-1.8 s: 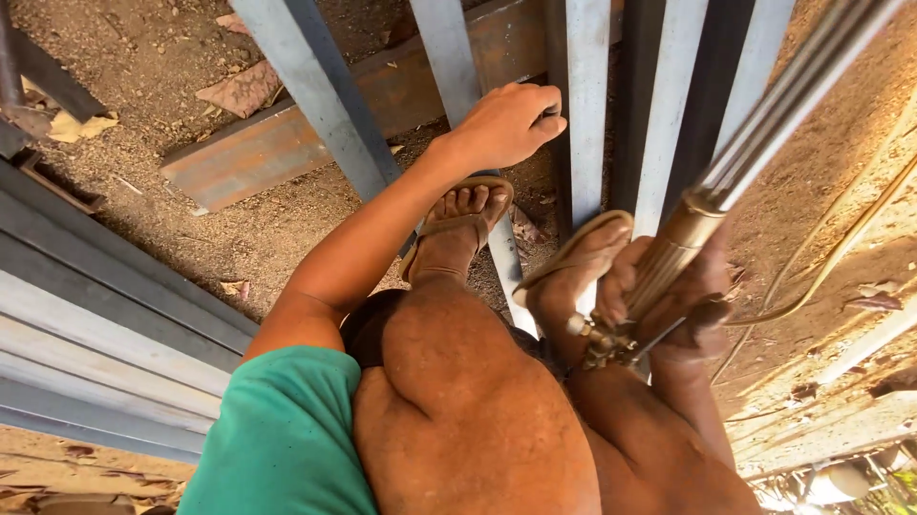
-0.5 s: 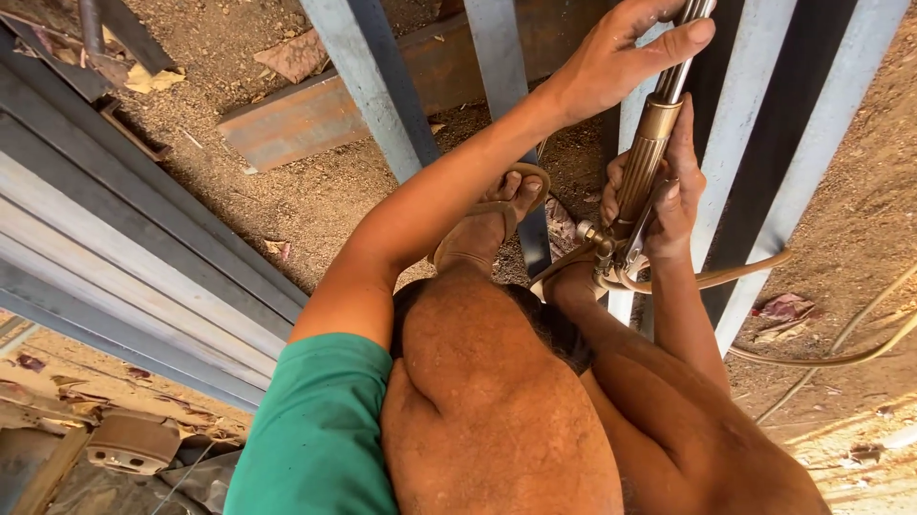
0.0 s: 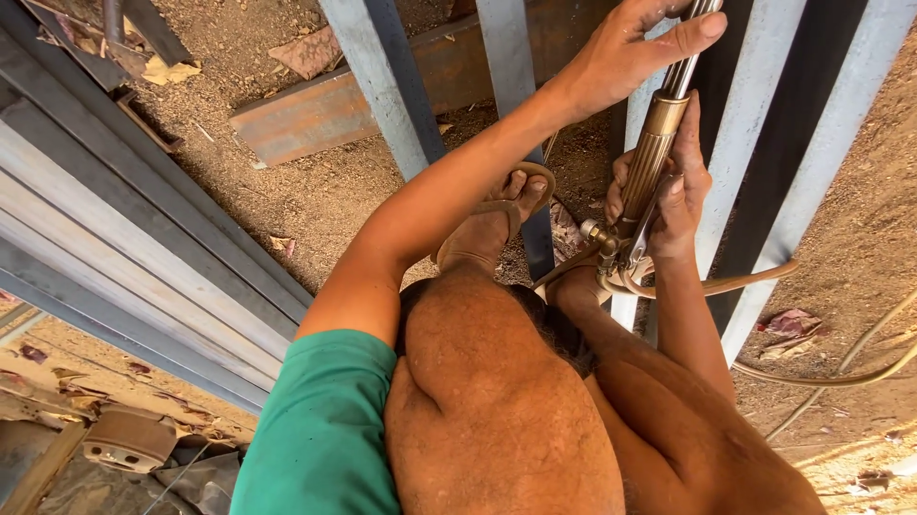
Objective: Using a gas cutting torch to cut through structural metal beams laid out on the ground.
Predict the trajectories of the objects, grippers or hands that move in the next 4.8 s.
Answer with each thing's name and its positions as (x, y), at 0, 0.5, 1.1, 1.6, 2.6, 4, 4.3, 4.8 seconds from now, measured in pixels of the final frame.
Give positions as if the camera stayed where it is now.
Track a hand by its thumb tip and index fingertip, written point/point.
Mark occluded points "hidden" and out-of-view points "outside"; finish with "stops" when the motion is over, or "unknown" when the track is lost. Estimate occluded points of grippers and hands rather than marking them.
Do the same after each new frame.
left hand: (710, 28)/(726, 13) (707, 26)/(714, 24) (709, 21)/(699, 31) (710, 23)/(701, 29) (704, 27)/(716, 12) (706, 24)/(672, 38) (704, 25)/(701, 18) (705, 27)/outside

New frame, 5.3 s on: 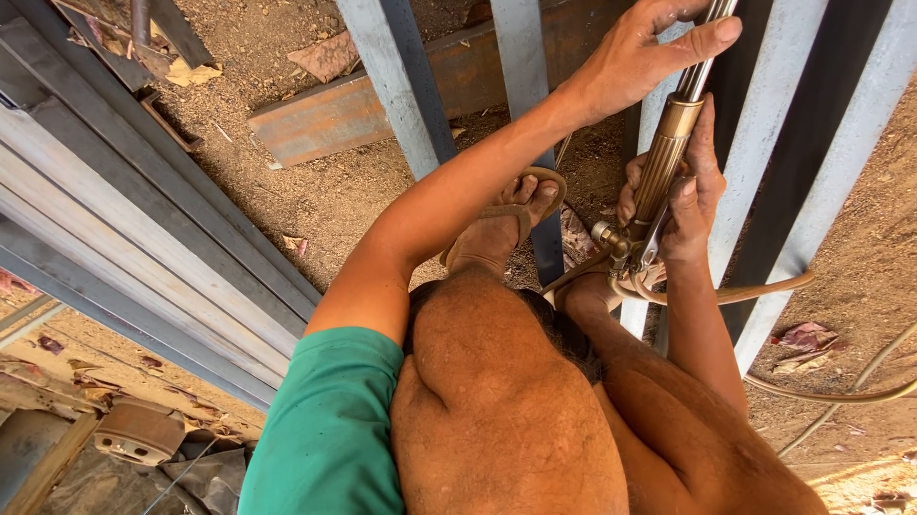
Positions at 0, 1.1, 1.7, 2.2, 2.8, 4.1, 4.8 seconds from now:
left hand: (724, 32)/(736, 17) (723, 33)/(731, 27) (724, 32)/(711, 43) (725, 34)/(735, 4) (723, 33)/(732, 18) (725, 35)/(713, 40) (722, 35)/(737, 7)

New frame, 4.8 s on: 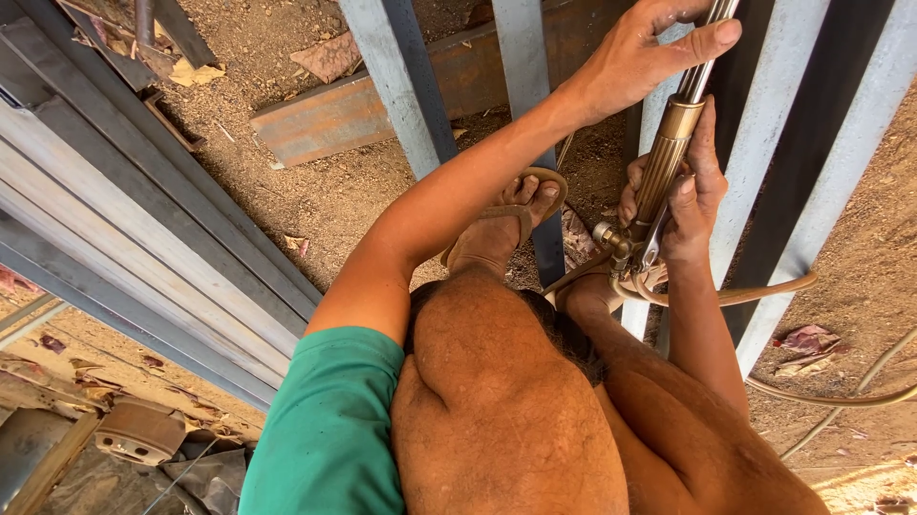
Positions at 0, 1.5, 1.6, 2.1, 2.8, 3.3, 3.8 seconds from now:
left hand: (724, 36)/(739, 8) (725, 33)/(729, 33) (724, 34)/(729, 35) (720, 37)/(676, 48) (718, 35)/(678, 48) (719, 33)/(666, 49) (716, 34)/(679, 52)

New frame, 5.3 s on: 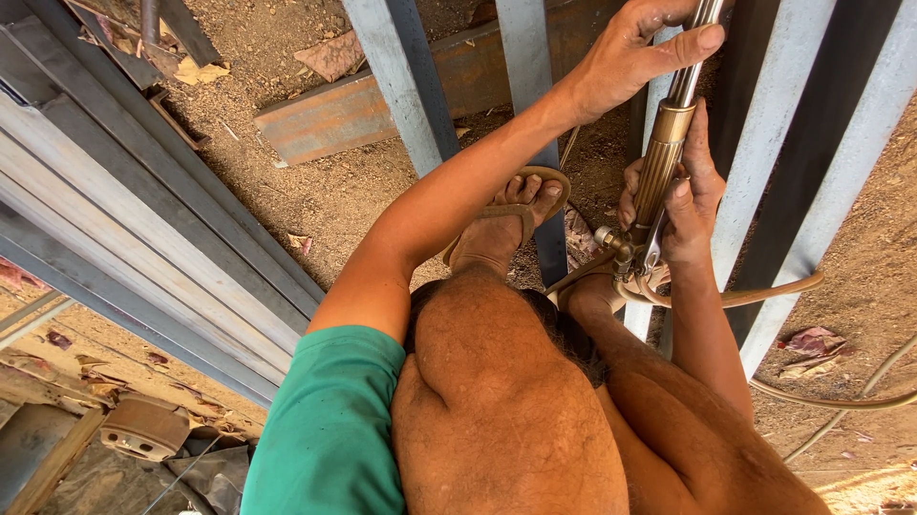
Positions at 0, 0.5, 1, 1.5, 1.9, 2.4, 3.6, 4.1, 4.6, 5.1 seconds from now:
left hand: (715, 32)/(667, 49) (714, 34)/(676, 51) (709, 35)/(690, 52) (704, 38)/(699, 51) (702, 37)/(694, 52) (698, 40)/(698, 50) (698, 42)/(703, 50) (698, 39)/(705, 46) (699, 39)/(699, 49) (698, 39)/(699, 51)
right hand: (678, 182)/(700, 102) (678, 183)/(699, 103) (675, 184)/(697, 102) (672, 185)/(695, 105) (671, 184)/(694, 104) stops

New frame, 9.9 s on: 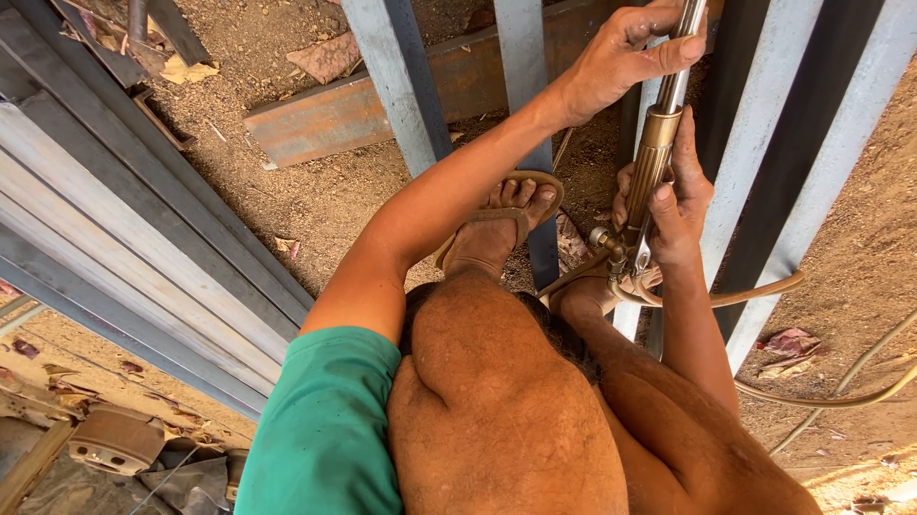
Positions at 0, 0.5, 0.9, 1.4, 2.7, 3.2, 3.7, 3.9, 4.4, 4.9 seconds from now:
brass and steel gas cutting torch: (659, 129) (660, 129) (660, 129) (658, 129) (655, 128) (654, 129) (653, 128) (653, 128) (666, 134) (845, 257)
left hand: (697, 45)/(688, 59) (697, 46)/(686, 60) (697, 45)/(683, 62) (697, 46)/(685, 62) (691, 47)/(686, 58) (690, 47)/(690, 55) (686, 46)/(692, 54) (684, 47)/(694, 52) (681, 56)/(698, 71) (665, 206)/(654, 213)
right hand: (660, 188)/(688, 109) (661, 188)/(689, 109) (660, 187)/(688, 109) (660, 187)/(687, 108) (655, 186)/(685, 111) (651, 187)/(685, 110) (648, 188)/(683, 111) (647, 188)/(682, 111) (653, 201)/(700, 117) (851, 343)/(817, 263)

